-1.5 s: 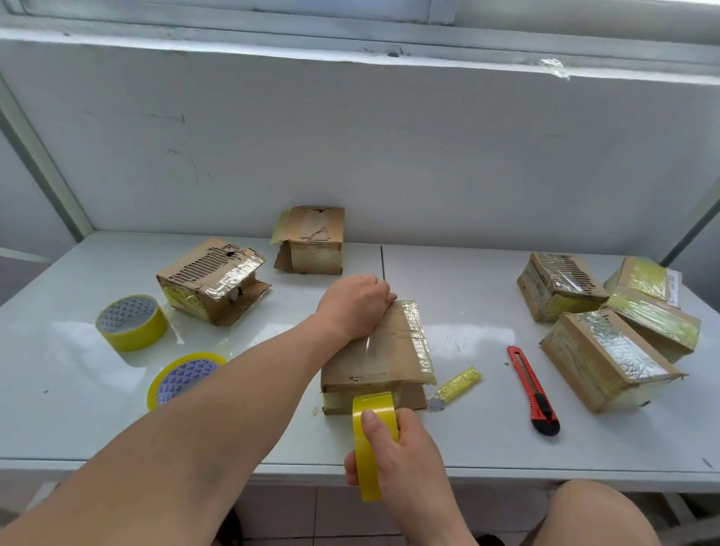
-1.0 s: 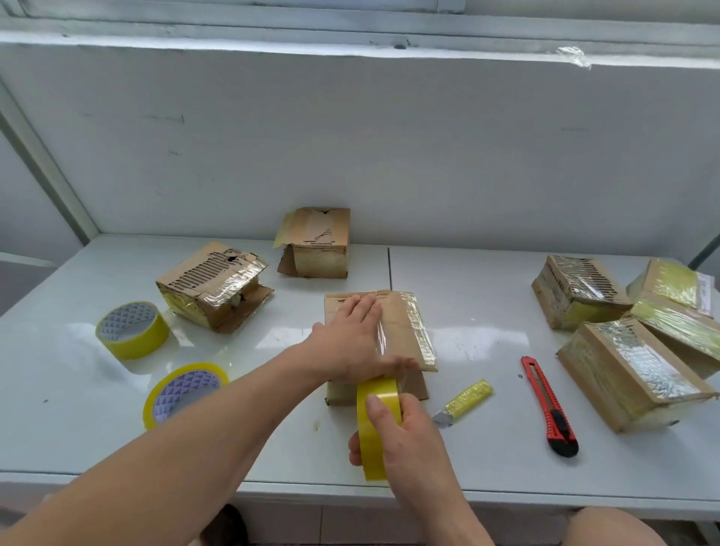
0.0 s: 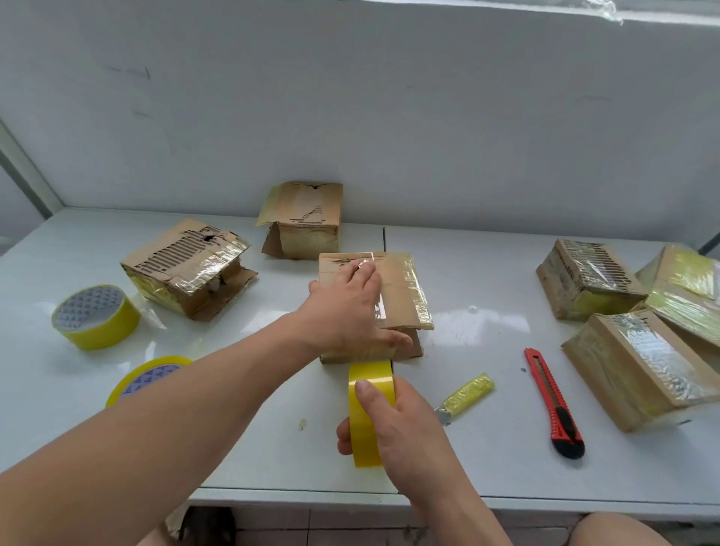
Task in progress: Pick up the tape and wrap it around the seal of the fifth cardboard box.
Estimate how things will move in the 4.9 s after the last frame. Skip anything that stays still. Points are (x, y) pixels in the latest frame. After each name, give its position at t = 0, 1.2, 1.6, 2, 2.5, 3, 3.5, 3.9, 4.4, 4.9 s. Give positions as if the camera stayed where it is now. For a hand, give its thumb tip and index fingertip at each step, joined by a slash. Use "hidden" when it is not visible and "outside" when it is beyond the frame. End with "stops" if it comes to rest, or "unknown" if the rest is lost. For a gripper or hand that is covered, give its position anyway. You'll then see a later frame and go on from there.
small cardboard box: (375, 304) (375, 306) (375, 306) (375, 306) (375, 306) (375, 306) (368, 304) (364, 304) (366, 303) (389, 298)
yellow tape roll: (371, 412) (387, 416) (379, 415) (384, 414) (383, 416) (374, 419) (367, 423) (343, 448) (346, 425) (356, 322)
small yellow utility knife: (464, 399) (449, 409) (440, 374) (423, 348) (396, 360) (441, 377) stops
left hand: (411, 336)/(378, 267) (375, 374)/(376, 375) (377, 360)/(375, 368) (376, 357)/(372, 364) (373, 357)/(375, 358) (376, 359)/(376, 361) (367, 357)/(371, 359) (351, 376)/(357, 383) (347, 354)/(355, 364) (356, 262)/(359, 267)
right hand: (364, 377)/(359, 395) (470, 411)/(452, 375) (460, 382)/(452, 378) (422, 329)/(411, 336) (403, 344)/(396, 348) (415, 306)/(414, 304) (360, 333)/(365, 310) (365, 337)/(367, 305) (363, 338)/(368, 305) (347, 343)/(352, 367)

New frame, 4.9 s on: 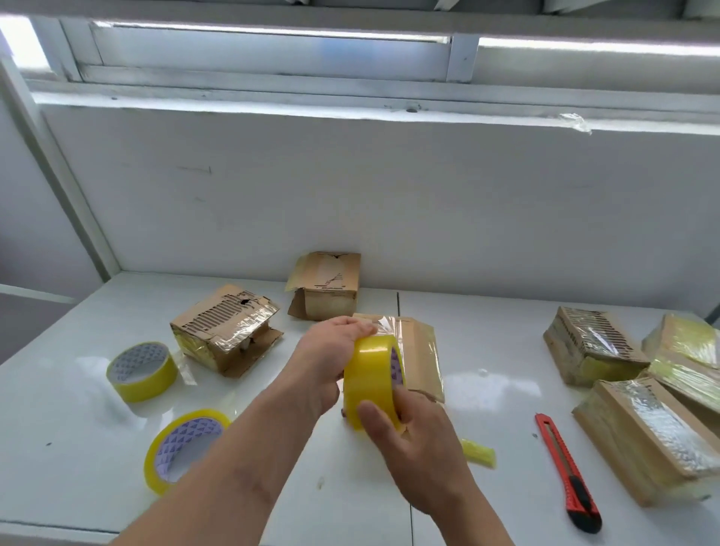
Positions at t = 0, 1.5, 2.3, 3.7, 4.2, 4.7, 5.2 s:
small cardboard box: (403, 360) (373, 372) (400, 375) (397, 375) (387, 382) (384, 381) (382, 367)
yellow tape roll: (374, 382) (394, 365) (385, 450) (380, 473) (386, 458) (395, 470) (399, 433)
left hand: (374, 327)/(377, 332) (414, 302)/(397, 325) (420, 319)/(393, 313) (417, 406)/(399, 343) (431, 384)/(397, 373) (429, 373)/(394, 365) (427, 338)/(389, 356)
right hand: (368, 399)/(370, 423) (383, 312)/(389, 331) (379, 410)/(384, 433) (373, 434)/(372, 442) (378, 416)/(380, 430) (386, 418)/(388, 443) (389, 380)/(387, 405)

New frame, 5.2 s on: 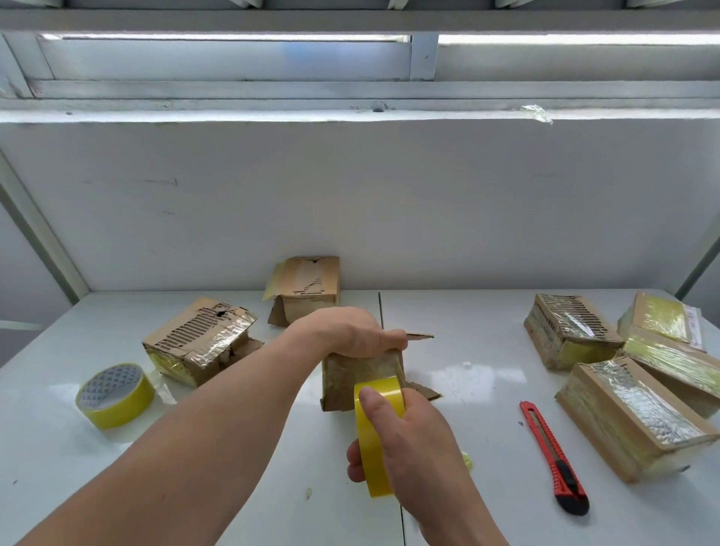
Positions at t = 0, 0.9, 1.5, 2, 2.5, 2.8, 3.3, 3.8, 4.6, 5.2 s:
small cardboard box: (364, 369) (364, 380) (371, 380) (366, 372) (366, 366) (359, 364) (358, 336) (353, 382) (360, 392) (354, 389)
yellow tape roll: (380, 436) (375, 463) (370, 461) (372, 456) (370, 442) (366, 446) (370, 457) (371, 495) (362, 474) (368, 512)
left hand: (406, 336)/(371, 357) (414, 331)/(363, 354) (409, 375)/(367, 342) (409, 361)/(361, 327) (408, 338)/(365, 313) (400, 329)/(365, 321) (396, 299)/(361, 293) (384, 330)/(352, 333) (376, 344)/(352, 340) (399, 405)/(347, 337)
right hand: (366, 382)/(366, 408) (360, 412)/(366, 440) (353, 407)/(356, 426) (355, 419)/(356, 431) (360, 406)/(356, 419) (356, 414)/(354, 426) (358, 418)/(357, 437) (354, 455)/(356, 470) (347, 426)/(353, 454) (351, 460)/(355, 480)

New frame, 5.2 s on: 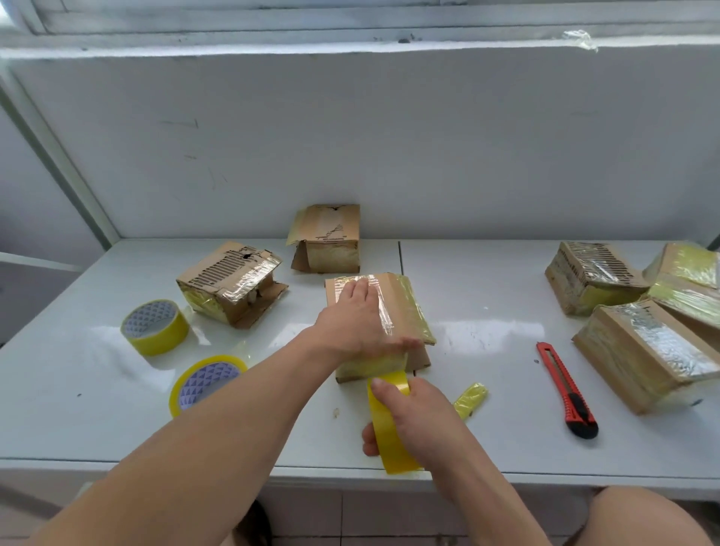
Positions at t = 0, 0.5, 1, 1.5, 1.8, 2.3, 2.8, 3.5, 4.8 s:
small cardboard box: (377, 325) (379, 323) (375, 325) (374, 324) (376, 311) (378, 309) (380, 307) (377, 323) (381, 329)
yellow tape roll: (393, 423) (392, 425) (393, 427) (392, 408) (389, 371) (383, 372) (384, 368) (393, 408) (390, 400)
left hand: (420, 338)/(370, 278) (409, 333)/(378, 300) (416, 308)/(381, 312) (424, 304)/(386, 319) (422, 265)/(380, 273) (412, 278)/(374, 271) (415, 305)/(377, 269) (399, 284)/(366, 296) (418, 300)/(386, 270)
right hand: (377, 380)/(381, 398) (377, 390)/(383, 402) (382, 376)/(384, 400) (379, 356)/(380, 381) (375, 352)/(376, 358) (372, 336)/(372, 353) (371, 338)/(374, 355) (382, 356)/(378, 382) (371, 361)/(375, 378)

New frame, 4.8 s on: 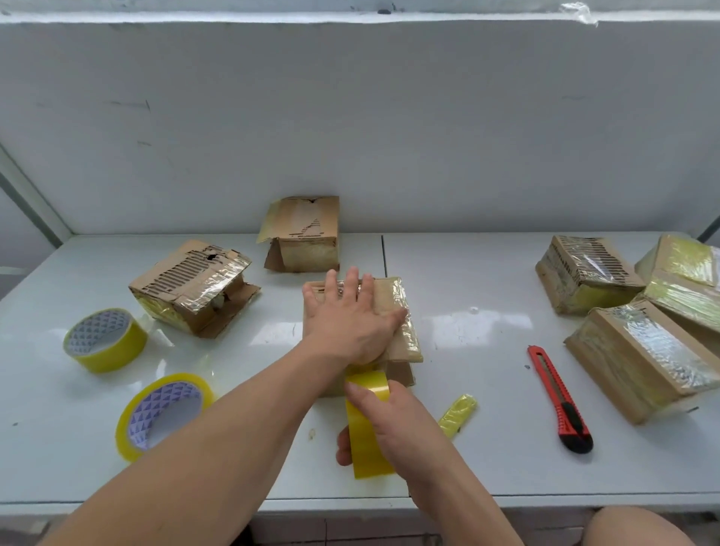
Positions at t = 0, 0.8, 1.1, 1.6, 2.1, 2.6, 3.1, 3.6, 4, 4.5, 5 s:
yellow tape roll: (370, 424) (368, 440) (369, 455) (370, 458) (369, 447) (371, 448) (371, 448) (366, 450) (364, 456) (339, 465) (338, 449)
small yellow utility knife: (456, 417) (456, 417) (456, 417) (456, 417) (432, 428) (432, 389) (383, 389) (429, 413) (478, 484) stops
left hand: (402, 305)/(367, 270) (396, 300)/(365, 268) (394, 299)/(366, 268) (390, 286)/(364, 258) (353, 380)/(346, 388) (353, 381)/(355, 387) (348, 384)/(353, 383) (351, 385)/(355, 387) (356, 385)/(361, 388) (339, 385)/(344, 398) (331, 376)/(336, 385)
right hand: (348, 381)/(354, 397) (353, 383)/(355, 407) (356, 392)/(360, 420) (372, 372)/(360, 414) (453, 426)/(429, 401) (421, 378)/(417, 374) (379, 370)/(377, 381) (425, 399)/(424, 392) (356, 357)/(355, 338) (350, 362)/(352, 336) (346, 374)/(346, 369)

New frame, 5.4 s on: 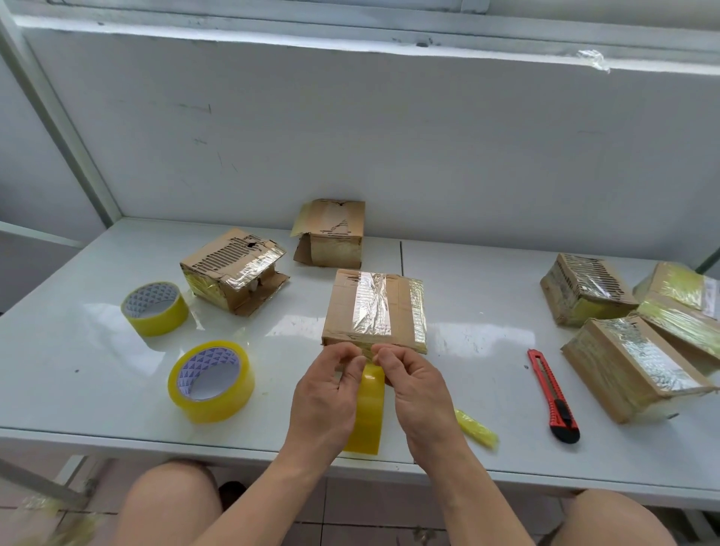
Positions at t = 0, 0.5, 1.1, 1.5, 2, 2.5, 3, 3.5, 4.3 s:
small cardboard box: (375, 315) (375, 315) (375, 315) (377, 315) (374, 323) (378, 324) (380, 320) (379, 334) (372, 332)
yellow tape roll: (366, 409) (368, 409) (361, 409) (274, 405) (295, 410) stops
left hand: (361, 357)/(362, 353) (366, 363)/(368, 360) (358, 351)/(361, 358) (333, 374)/(336, 359) (342, 289)/(357, 301) (343, 291)/(356, 302) (334, 295)/(354, 303) (352, 294)/(374, 311) (358, 259)/(353, 286)
right hand: (380, 349)/(369, 352) (380, 346)/(370, 353) (373, 349)/(368, 339) (398, 321)/(388, 329) (368, 260)/(393, 271) (357, 263)/(384, 274) (411, 264)/(425, 292) (426, 281)/(412, 299) (377, 325)/(385, 311)

